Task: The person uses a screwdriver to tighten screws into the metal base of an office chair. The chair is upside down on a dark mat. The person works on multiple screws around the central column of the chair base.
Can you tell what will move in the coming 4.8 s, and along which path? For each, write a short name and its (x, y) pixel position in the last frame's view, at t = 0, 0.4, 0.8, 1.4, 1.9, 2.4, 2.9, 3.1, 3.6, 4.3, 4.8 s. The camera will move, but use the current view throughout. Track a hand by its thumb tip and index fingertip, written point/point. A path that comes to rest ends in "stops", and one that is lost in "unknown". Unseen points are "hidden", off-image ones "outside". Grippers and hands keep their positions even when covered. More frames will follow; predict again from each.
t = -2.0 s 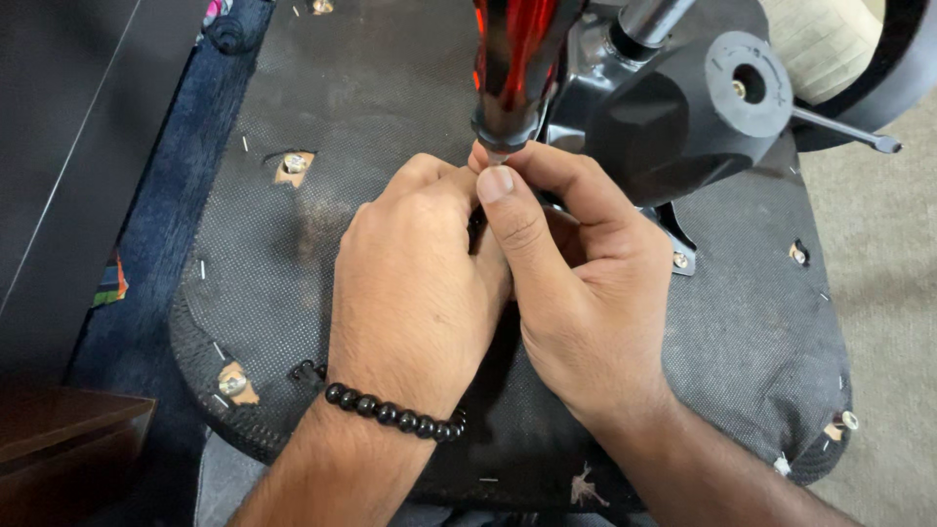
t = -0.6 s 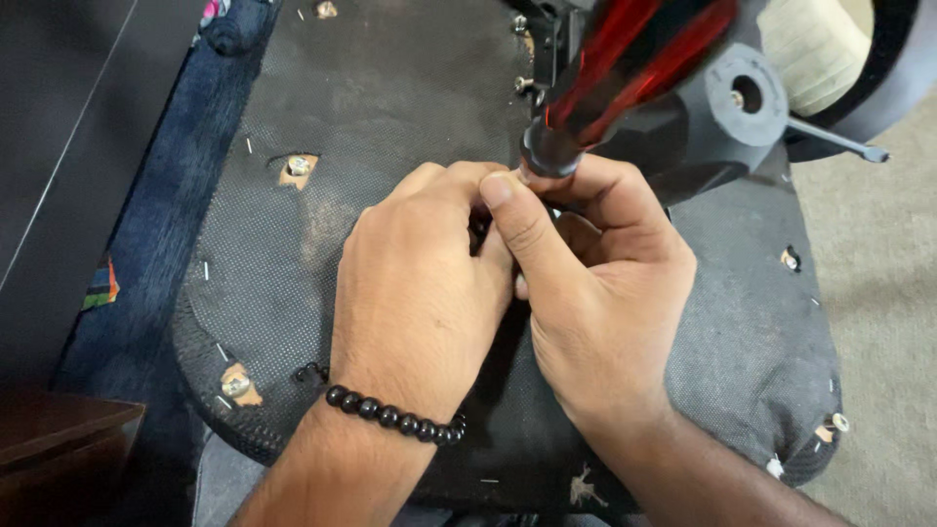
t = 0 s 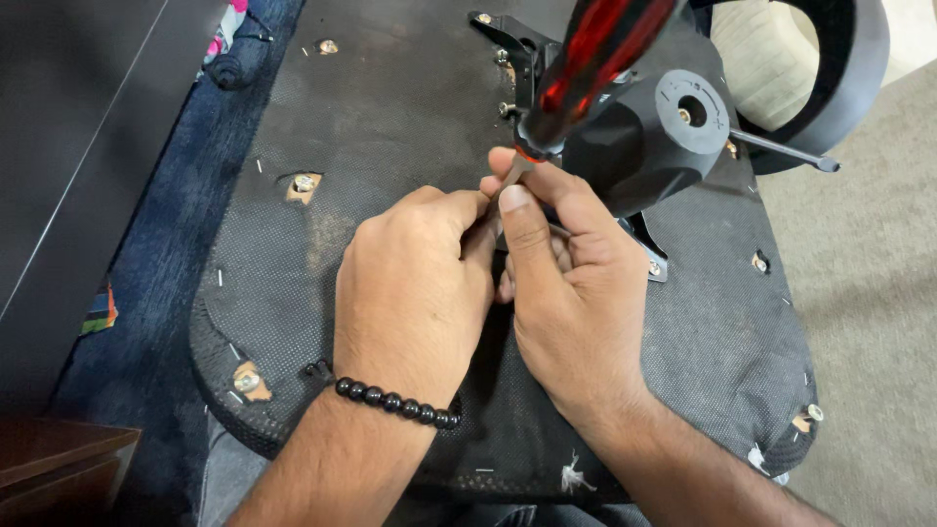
red and black screwdriver: (568, 91) (575, 101) (547, 89) (575, 105) (567, 131) (499, 90) (582, 112) (603, 145) (600, 121) (567, 92) (586, 114)
left hand: (496, 216)/(485, 224) (499, 209)/(486, 192) (499, 216)/(466, 163) (508, 210)/(484, 166) (500, 205)/(481, 188) (502, 206)/(503, 175) (503, 224)/(486, 228) (501, 231)/(485, 231) (506, 218)/(473, 228) (510, 217)/(485, 213) (501, 217)/(482, 222)
right hand: (512, 201)/(500, 162) (499, 203)/(519, 177) (504, 205)/(498, 188) (500, 206)/(481, 175) (486, 209)/(494, 206) (500, 207)/(492, 166) (503, 201)/(502, 195) (503, 202)/(518, 207) (504, 203)/(504, 186) (508, 201)/(494, 176) (503, 202)/(520, 190)

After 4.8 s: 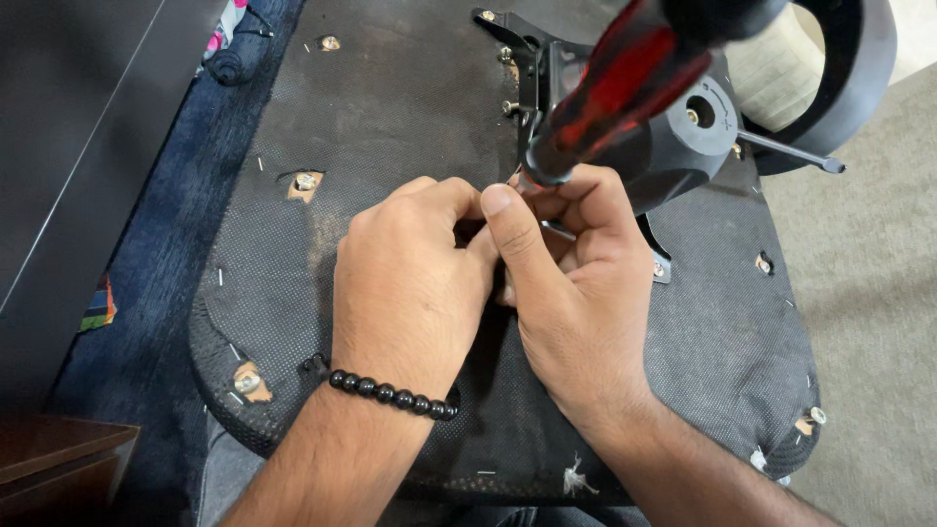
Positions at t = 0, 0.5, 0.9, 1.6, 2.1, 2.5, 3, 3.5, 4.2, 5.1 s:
red and black screwdriver: (589, 111) (571, 89) (573, 96) (569, 66) (588, 87) (589, 125) (578, 113) (459, 124) (477, 123) (591, 79)
left hand: (502, 215)/(483, 220) (508, 218)/(488, 214) (502, 212)/(481, 217) (494, 217)/(487, 218) (495, 220)/(477, 225) (500, 217)/(480, 220) (505, 218)/(474, 225) (490, 213)/(487, 212) (486, 213)/(482, 219) (504, 213)/(491, 198)
right hand: (504, 200)/(521, 188) (508, 198)/(494, 163) (502, 199)/(524, 178) (500, 200)/(517, 176) (514, 190)/(503, 172) (498, 192)/(493, 166) (502, 192)/(506, 198) (474, 208)/(470, 177) (468, 218)/(457, 176) (526, 177)/(506, 159)

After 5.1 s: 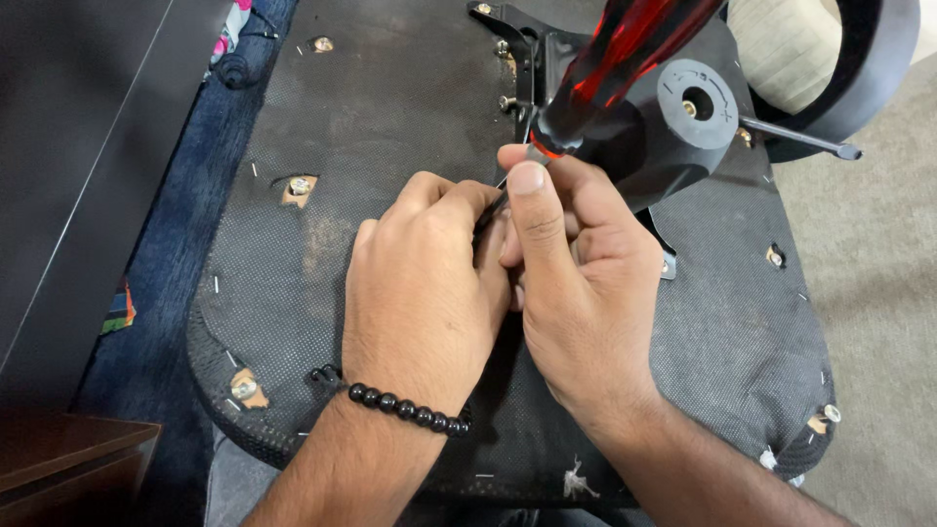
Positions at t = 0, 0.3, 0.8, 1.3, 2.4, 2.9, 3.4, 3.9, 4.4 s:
red and black screwdriver: (591, 82) (593, 81) (587, 76) (579, 72) (588, 83) (592, 83) (588, 88) (622, 122) (591, 108)
right hand: (527, 184)/(507, 164) (528, 182)/(510, 162) (519, 181)/(506, 152) (517, 186)/(501, 154) (517, 189)/(497, 160) (517, 187)/(497, 159) (515, 192)/(496, 165) (516, 196)/(490, 169) (509, 203)/(505, 181)

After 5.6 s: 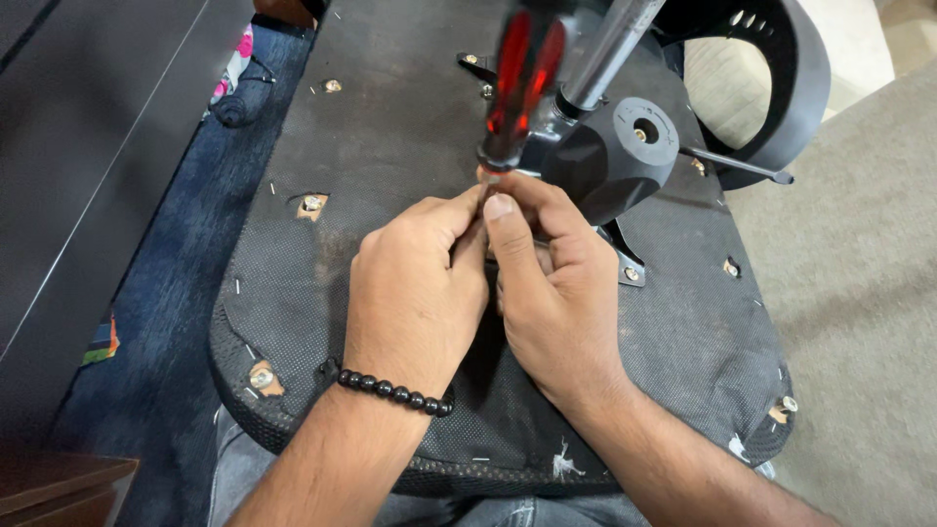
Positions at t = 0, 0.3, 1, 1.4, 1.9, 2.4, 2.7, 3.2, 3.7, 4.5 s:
red and black screwdriver: (509, 111) (555, 119) (557, 152) (563, 156) (560, 149) (562, 132) (551, 133) (563, 111) (569, 146) (560, 121)
left hand: (485, 219)/(494, 188) (499, 219)/(493, 215) (496, 220)/(497, 204) (497, 224)/(490, 214) (490, 226)/(482, 223) (491, 225)/(470, 234) (494, 219)/(466, 237) (493, 220)/(475, 231) (495, 225)/(466, 235) (500, 221)/(493, 212)
right hand: (497, 212)/(486, 179) (504, 205)/(487, 190) (489, 212)/(503, 197) (487, 212)/(494, 203) (487, 212)/(491, 206) (486, 206)/(493, 206) (485, 205)/(485, 204) (495, 200)/(486, 168) (484, 212)/(487, 181) (496, 209)/(489, 172)

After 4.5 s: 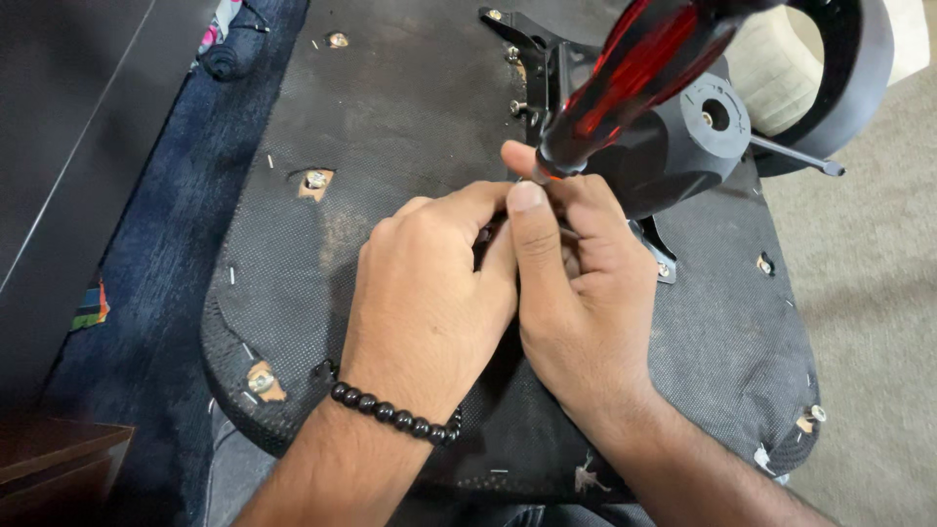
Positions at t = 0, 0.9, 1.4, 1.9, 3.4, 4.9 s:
red and black screwdriver: (600, 102) (591, 127) (611, 84) (636, 122) (552, 80) (584, 113)
left hand: (522, 215)/(513, 203) (510, 222)/(496, 212) (512, 209)/(508, 212) (517, 220)/(512, 210) (520, 197)/(480, 204) (529, 204)/(486, 216)
right hand: (520, 202)/(512, 159) (507, 214)/(514, 210) (522, 198)/(524, 170) (524, 199)/(520, 180) (528, 204)/(557, 178) (524, 207)/(521, 189)

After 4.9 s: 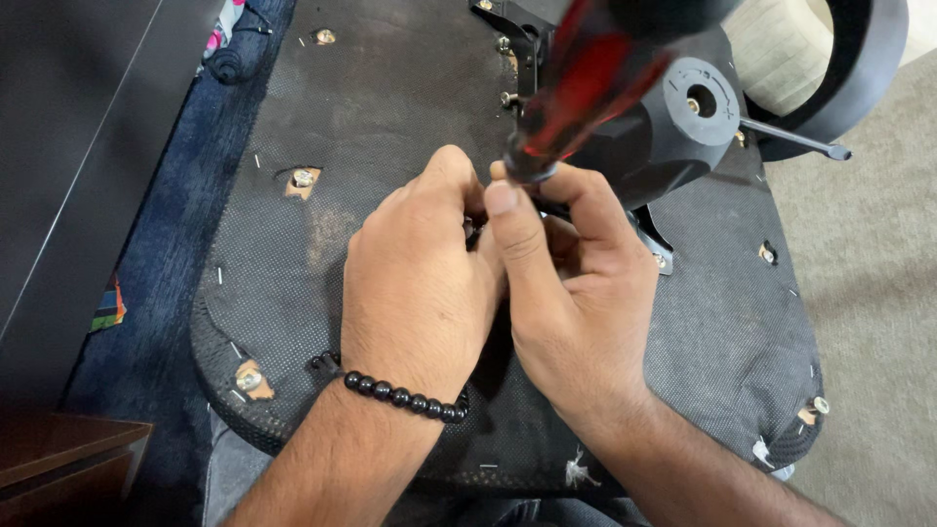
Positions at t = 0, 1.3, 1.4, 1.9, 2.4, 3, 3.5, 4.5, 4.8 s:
red and black screwdriver: (565, 105) (608, 88) (608, 85) (609, 82) (591, 118) (588, 88) (568, 82) (553, 126) (564, 101)
left hand: (515, 200)/(472, 213) (525, 201)/(472, 221) (526, 198)/(474, 216) (524, 198)/(494, 204) (523, 204)/(479, 218) (516, 197)/(493, 202) (515, 196)/(493, 203) (503, 200)/(494, 213) (512, 216)/(501, 215)
right hand: (507, 204)/(505, 186) (533, 182)/(533, 143) (527, 184)/(540, 150) (526, 189)/(523, 142) (513, 197)/(511, 176) (513, 192)/(514, 175) (520, 188)/(506, 157) (490, 210)/(507, 183) (497, 206)/(494, 166)

